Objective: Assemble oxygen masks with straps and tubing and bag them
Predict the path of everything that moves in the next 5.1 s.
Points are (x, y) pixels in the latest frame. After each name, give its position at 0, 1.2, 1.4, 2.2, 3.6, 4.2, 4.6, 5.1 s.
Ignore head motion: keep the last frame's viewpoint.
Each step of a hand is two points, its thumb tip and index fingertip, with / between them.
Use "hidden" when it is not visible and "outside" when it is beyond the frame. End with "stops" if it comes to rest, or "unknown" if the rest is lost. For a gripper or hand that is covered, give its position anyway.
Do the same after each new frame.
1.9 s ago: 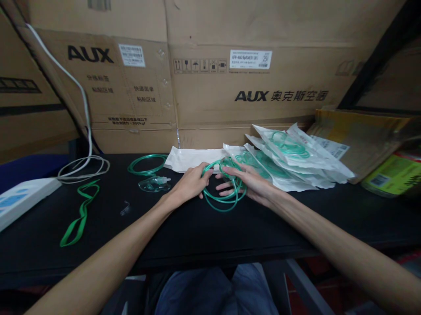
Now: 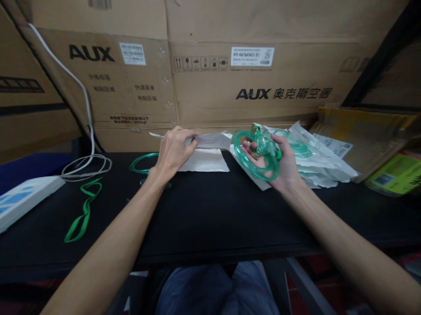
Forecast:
green oxygen mask with coiled tubing: (258, 152) (253, 157) (252, 159) (257, 167) (249, 212) (239, 213) (241, 210) (242, 207)
white packaging pouch: (197, 140) (213, 171) (212, 172) (212, 169) (212, 171) (214, 172) (206, 174) (214, 175)
left hand: (193, 140)/(199, 135) (235, 203)/(234, 185) (230, 197)/(233, 190) (232, 192)/(227, 189) (233, 180)/(233, 180) (236, 178)/(237, 177) (240, 185)/(241, 181) (240, 185)/(241, 182)
right hand: (268, 134)/(260, 137) (263, 136)/(252, 141) (261, 137)/(250, 139) (269, 142)/(260, 148) (251, 192)/(244, 188) (244, 188)/(235, 183) (240, 190)/(239, 183) (248, 188)/(244, 183)

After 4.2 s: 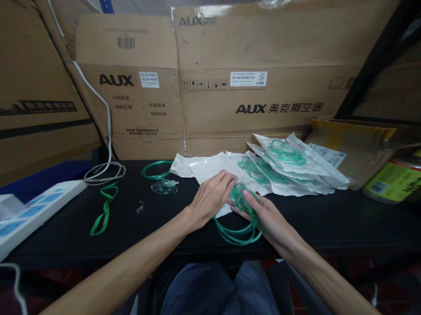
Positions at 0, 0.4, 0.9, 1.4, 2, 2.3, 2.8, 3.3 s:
green oxygen mask with coiled tubing: (239, 213) (241, 211) (242, 208) (238, 203) (237, 196) (229, 183) (222, 165) (245, 151)
white packaging pouch: (217, 177) (213, 178) (219, 179) (216, 178) (217, 176) (220, 181) (224, 171) (248, 158)
left hand: (236, 183)/(238, 182) (241, 189)/(241, 185) (240, 189)/(242, 186) (243, 190)/(244, 188) (243, 189)/(244, 186) (245, 191)/(246, 187) (245, 194)/(247, 192) (249, 205)/(263, 198)
right hand: (243, 190)/(236, 187) (241, 193)/(240, 187) (247, 191)/(243, 186) (242, 188)/(240, 183) (244, 200)/(240, 188) (235, 191)/(234, 181) (227, 184)/(229, 179) (258, 161)/(260, 157)

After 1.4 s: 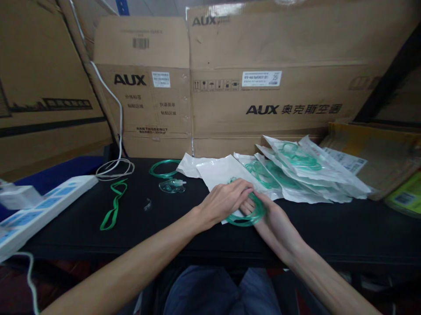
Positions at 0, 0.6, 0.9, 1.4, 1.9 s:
green oxygen mask with coiled tubing: (246, 207) (245, 200) (237, 185) (230, 167) (256, 153)
white packaging pouch: (224, 179) (224, 178) (227, 183) (233, 173) (259, 160)
left hand: (251, 193)/(252, 191) (252, 192)/(252, 190) (254, 194)/(254, 191) (254, 198)/(256, 195) (259, 210)/(275, 204)
right hand: (251, 191)/(248, 185) (253, 204)/(249, 192) (243, 195)/(242, 184) (236, 186)/(237, 181) (270, 164)/(272, 160)

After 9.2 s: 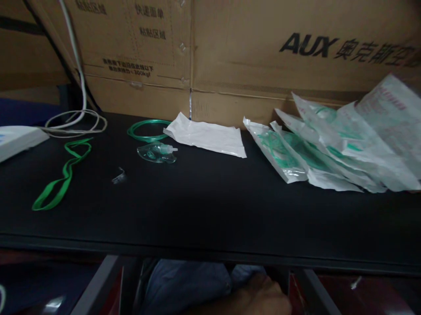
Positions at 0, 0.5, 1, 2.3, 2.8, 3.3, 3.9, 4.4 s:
clear green oxygen mask: (157, 153) (157, 153) (153, 153) (220, 188) (221, 184) (224, 182) (224, 183) (227, 182)
small metal nose clip: (120, 177) (120, 177) (120, 177) (206, 183) (211, 176) (213, 177) (212, 178) (214, 181)

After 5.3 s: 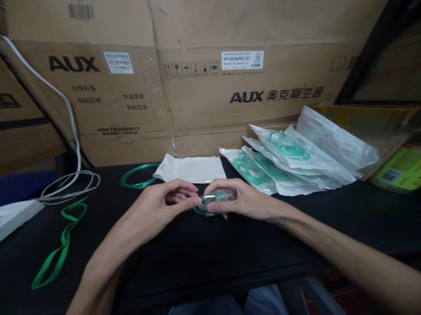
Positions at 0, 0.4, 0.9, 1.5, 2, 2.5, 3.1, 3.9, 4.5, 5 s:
clear green oxygen mask: (213, 202) (215, 187) (211, 177) (217, 184) (220, 188) (219, 189) (222, 192) (224, 196) (216, 205) (210, 186)
small metal nose clip: (203, 202) (200, 182) (202, 172) (208, 178) (211, 182) (213, 187) (214, 188) (217, 187) (208, 195) (207, 184)
left hand: (201, 201)/(198, 195) (205, 185)/(200, 198) (204, 180)/(205, 182) (203, 184)/(206, 188) (208, 187)/(209, 188) (207, 190)/(210, 191) (211, 191)/(213, 191) (213, 189)/(213, 200) (211, 192)/(211, 207) (205, 183)/(202, 202)
right hand: (205, 210)/(202, 202) (208, 199)/(205, 187) (217, 178)/(209, 166) (221, 176)/(214, 173) (218, 180)/(214, 183) (214, 183)/(213, 185) (220, 184)/(214, 183) (223, 186)/(219, 186) (215, 192)/(216, 195) (208, 197)/(207, 174)

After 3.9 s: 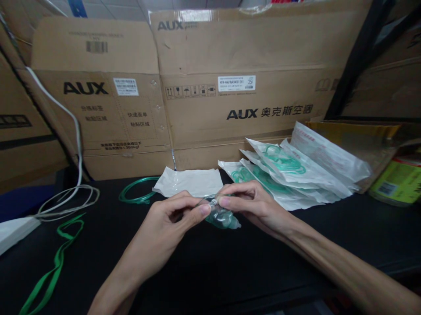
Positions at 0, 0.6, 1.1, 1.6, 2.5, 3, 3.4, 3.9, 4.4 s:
clear green oxygen mask: (221, 214) (213, 223) (208, 203) (211, 205) (202, 213) (201, 212) (205, 218) (205, 219) (203, 214)
small metal nose clip: (214, 204) (206, 212) (205, 200) (207, 205) (204, 203) (206, 202) (209, 207) (208, 210) (201, 206)
left hand: (210, 207)/(211, 218) (208, 209)/(209, 225) (203, 200)/(200, 219) (211, 211)/(212, 213) (199, 202)/(199, 203) (199, 205)/(201, 200) (204, 208)/(208, 205) (204, 212)/(208, 210) (200, 209)/(206, 206)
right hand: (220, 204)/(216, 203) (213, 210)/(214, 212) (206, 214)/(206, 191) (205, 219)/(199, 201) (205, 214)/(202, 207) (202, 222)/(189, 204) (210, 217)/(191, 210) (209, 219)/(198, 216) (206, 229)/(195, 202)

